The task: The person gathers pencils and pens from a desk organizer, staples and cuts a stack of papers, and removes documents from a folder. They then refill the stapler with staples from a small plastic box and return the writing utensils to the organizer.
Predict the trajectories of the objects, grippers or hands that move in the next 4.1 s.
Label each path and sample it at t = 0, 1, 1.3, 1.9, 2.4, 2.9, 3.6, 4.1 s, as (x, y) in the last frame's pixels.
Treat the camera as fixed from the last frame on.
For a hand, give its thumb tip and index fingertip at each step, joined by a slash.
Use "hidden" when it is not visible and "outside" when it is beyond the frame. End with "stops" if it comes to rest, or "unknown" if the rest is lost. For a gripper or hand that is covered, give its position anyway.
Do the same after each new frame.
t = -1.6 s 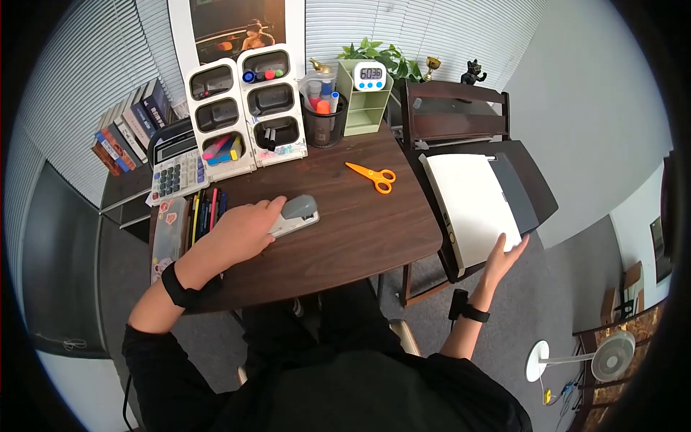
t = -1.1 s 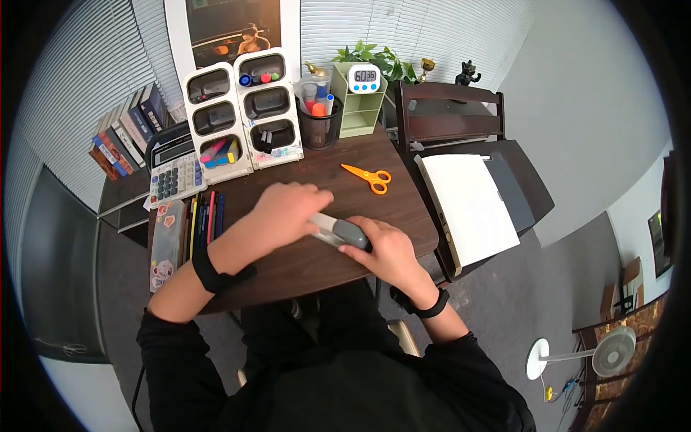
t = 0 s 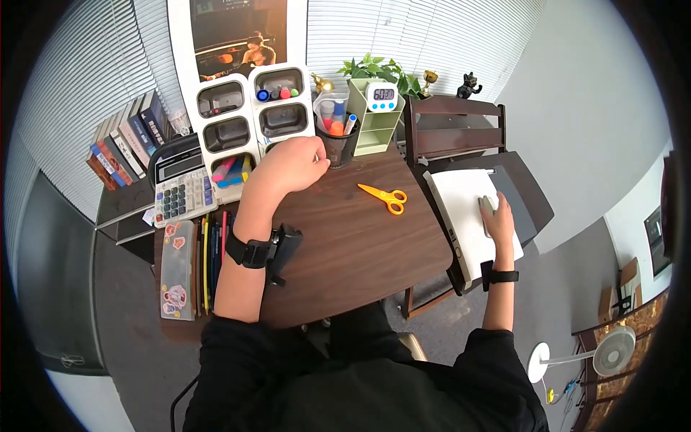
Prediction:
left hand: (323, 163)/(315, 160) (317, 153)/(309, 141) (316, 154)/(310, 141) (316, 153)/(309, 140) (316, 154)/(310, 140) (316, 154)/(310, 140) (230, 133)/(229, 131) (203, 134)/(196, 125)
right hand: (483, 207)/(498, 192) (371, 167)/(373, 165) (372, 167)/(377, 164) (371, 164)/(363, 160) (377, 170)/(374, 161) (373, 166)/(372, 159) (333, 178)/(333, 174) (288, 159)/(287, 137)

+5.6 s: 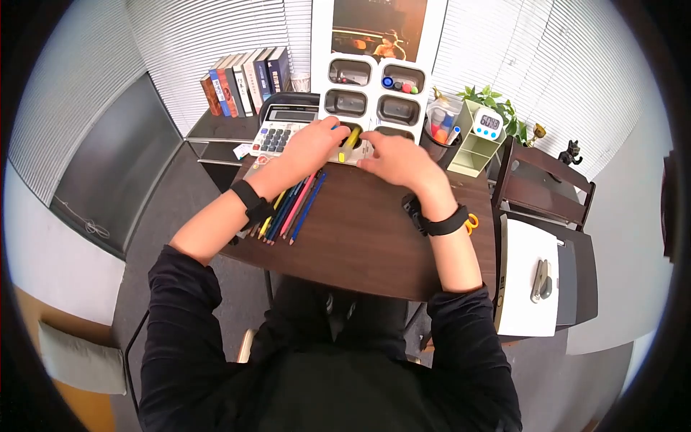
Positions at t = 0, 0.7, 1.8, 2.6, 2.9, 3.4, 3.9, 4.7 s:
bunch of colored pencils: (287, 208) (287, 208) (287, 208) (287, 208) (287, 208) (287, 208) (290, 209) (338, 221)
yellow highlighter: (352, 137) (351, 148) (344, 188) (338, 214) stops
pink highlighter: hidden hidden (344, 157) (327, 183) (327, 183) (327, 183) (326, 183) (337, 184)
blue highlighter: hidden hidden (324, 152) (311, 197) stops
blue highlighter: (343, 137) (343, 137) (343, 137) (343, 137) (332, 150) (309, 177) (305, 186) (348, 196)
left hand: (334, 145)/(344, 134) (353, 155)/(356, 132) (333, 198)/(344, 186) (328, 169)/(339, 152) (331, 149)/(342, 142) (293, 205)/(300, 198) (303, 218)/(299, 183) (339, 201)/(335, 182)
right hand: (362, 164)/(366, 138) (360, 152)/(357, 138) (364, 162)/(374, 166) (346, 195)/(346, 185) (343, 191)/(337, 177) (341, 195)/(351, 192) (333, 197)/(341, 188) (351, 198)/(355, 191)

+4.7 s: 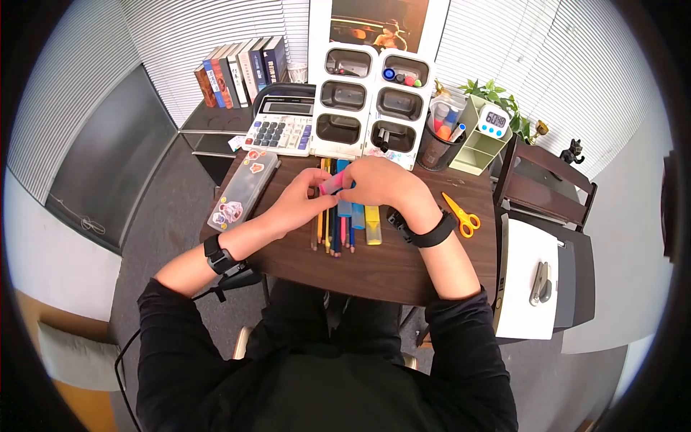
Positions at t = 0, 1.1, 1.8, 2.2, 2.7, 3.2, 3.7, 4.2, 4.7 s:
bunch of colored pencils: (334, 221) (337, 219) (341, 219) (338, 218) (353, 227) (354, 223) (348, 229) (334, 222) (334, 222)
yellow highlighter: (373, 220) (372, 219) (323, 219) (306, 216) (341, 224) (329, 215) (323, 221) (323, 220) (302, 196)
pink highlighter: (333, 184) (324, 174) (328, 163) hidden hidden hidden hidden (313, 168) hidden
blue highlighter: (357, 213) (358, 203) (310, 204) (319, 182) (316, 221) (303, 213) (304, 230) (305, 230) (309, 217)
blue highlighter: (344, 194) (345, 188) (333, 172) (327, 171) (345, 179) (319, 168) (319, 168) (327, 166) (317, 169)
left hand: (335, 201)/(331, 179) (339, 206)/(330, 170) (334, 196)/(330, 155) (323, 195)/(321, 160) (353, 203)/(343, 161) (328, 192)/(314, 157) (345, 211)/(322, 160) (339, 214)/(328, 162) (312, 192)/(319, 158)
right hand: (348, 198)/(352, 189) (351, 185)/(365, 174) (352, 177)/(354, 176) (352, 198)/(350, 191) (366, 198)/(356, 183) (354, 194)/(351, 184) (336, 183)/(333, 172) (343, 177)/(337, 172) (378, 149)/(380, 135)

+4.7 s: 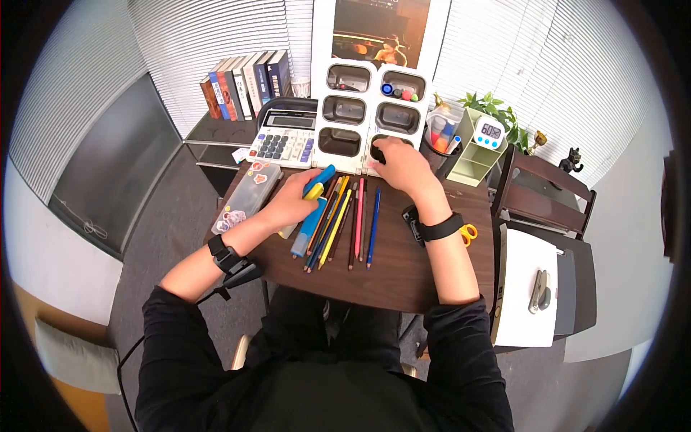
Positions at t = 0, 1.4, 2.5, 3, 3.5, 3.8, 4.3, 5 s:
blue highlighter: (318, 180) (299, 180) stops
white marker with black cap: (375, 152) hidden hidden hidden (346, 224) stops
left hand: (313, 203)/(320, 170) (266, 155)/(277, 151) (258, 154)/(272, 134) (264, 147)/(278, 121) (262, 139)/(272, 124) (269, 141)/(282, 128) (270, 143)/(287, 131) (268, 151)/(284, 147)
right hand: (377, 161)/(379, 148) (356, 204)/(350, 202) (334, 213)/(335, 191) (333, 212)/(335, 190) (333, 210)/(336, 189) (334, 209)/(337, 188) (333, 208)/(336, 188) (334, 208)/(342, 192)

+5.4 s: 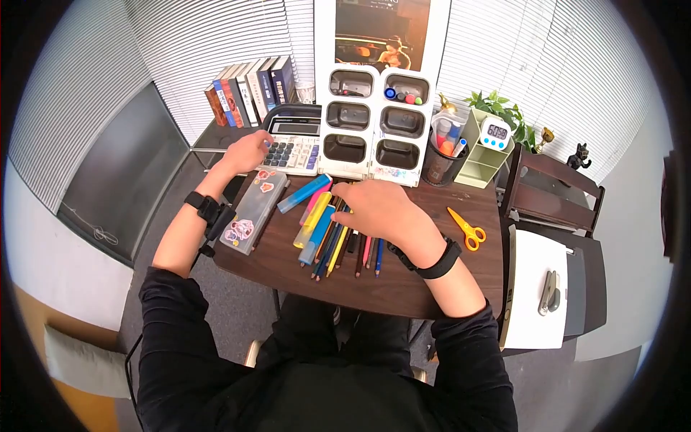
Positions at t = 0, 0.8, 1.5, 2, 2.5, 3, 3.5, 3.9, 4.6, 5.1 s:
bunch of blue, red and green markers: (404, 97) (404, 97) (404, 97) (404, 97) (400, 94) (403, 97) (409, 97) (375, 185) (365, 212) (374, 217)
left hand: (257, 152)/(268, 144) (272, 160)/(292, 147) (300, 154)/(309, 137) (328, 118)/(329, 106) (319, 116)/(319, 103) (317, 117)/(318, 105) (317, 116)/(317, 104) (326, 118)/(325, 105) stops
right hand: (340, 216)/(348, 200) (339, 217)/(347, 202) (340, 215)/(342, 192) (375, 146)/(380, 135) (392, 112)/(396, 87) (390, 100)/(390, 88) (408, 110)/(399, 92) (381, 209)/(368, 193) (363, 244)/(341, 224) (343, 97)/(341, 80)

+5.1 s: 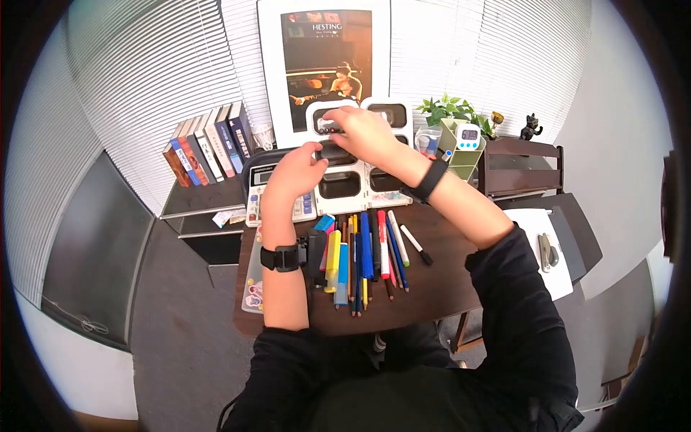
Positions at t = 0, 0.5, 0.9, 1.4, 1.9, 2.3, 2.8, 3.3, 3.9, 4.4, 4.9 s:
bunch of colored pencils: (362, 267) (362, 267) (362, 267) (362, 267) (362, 267) (362, 267) (362, 267) (362, 267) (378, 278) (383, 283) (383, 282)
yellow highlighter: (333, 260) (333, 260) (333, 260) (333, 261) (335, 258) (336, 254) (340, 247) (336, 256) (364, 241) (361, 237) (326, 293)
pink highlighter: (326, 243) (326, 243) (326, 243) (328, 241) hidden hidden hidden (341, 225) (362, 215) (364, 213) hidden
blue highlighter: (342, 273) (342, 273) (342, 273) (342, 273) (343, 276) (344, 275) (343, 275) (344, 273) (368, 279) (361, 282) (340, 300)
blue highlighter: (323, 225) (323, 225) (323, 225) (325, 235) (334, 227) (333, 226) (334, 226) (330, 235) (355, 220) (357, 217) hidden
bunch of blue, red and green markers: (379, 243) (379, 243) (379, 243) (379, 243) (379, 243) (379, 243) (379, 243) (379, 243) (389, 248) (386, 242) (351, 250)
bunch of brown pens: (331, 129) (353, 140) (382, 244) (395, 256) (395, 256) (395, 256) (395, 256) (395, 256) hidden hidden hidden
white pen with blue cap: (445, 158) (445, 158) (445, 158) (445, 158) (445, 158) (441, 152) (442, 165) (382, 249) (381, 249) (373, 246) hidden
left hand: (325, 162)/(318, 148) (323, 158)/(316, 145) (339, 154)/(338, 133) (328, 254)/(320, 230) (354, 259)/(336, 224) (357, 265)/(336, 223) (357, 264)/(339, 223) (346, 253)/(326, 215) (398, 249)/(354, 220) (388, 240)/(355, 216) (348, 243)/(324, 218)
right hand: (334, 135)/(328, 119) (370, 151)/(362, 138) (397, 280)/(398, 275) (454, 230)/(463, 212) (445, 173)/(456, 156) (440, 163)/(444, 159) (443, 171)/(448, 159) (411, 244)/(405, 227) (383, 228)/(379, 236) (375, 228)/(369, 234) (353, 247)/(345, 242)

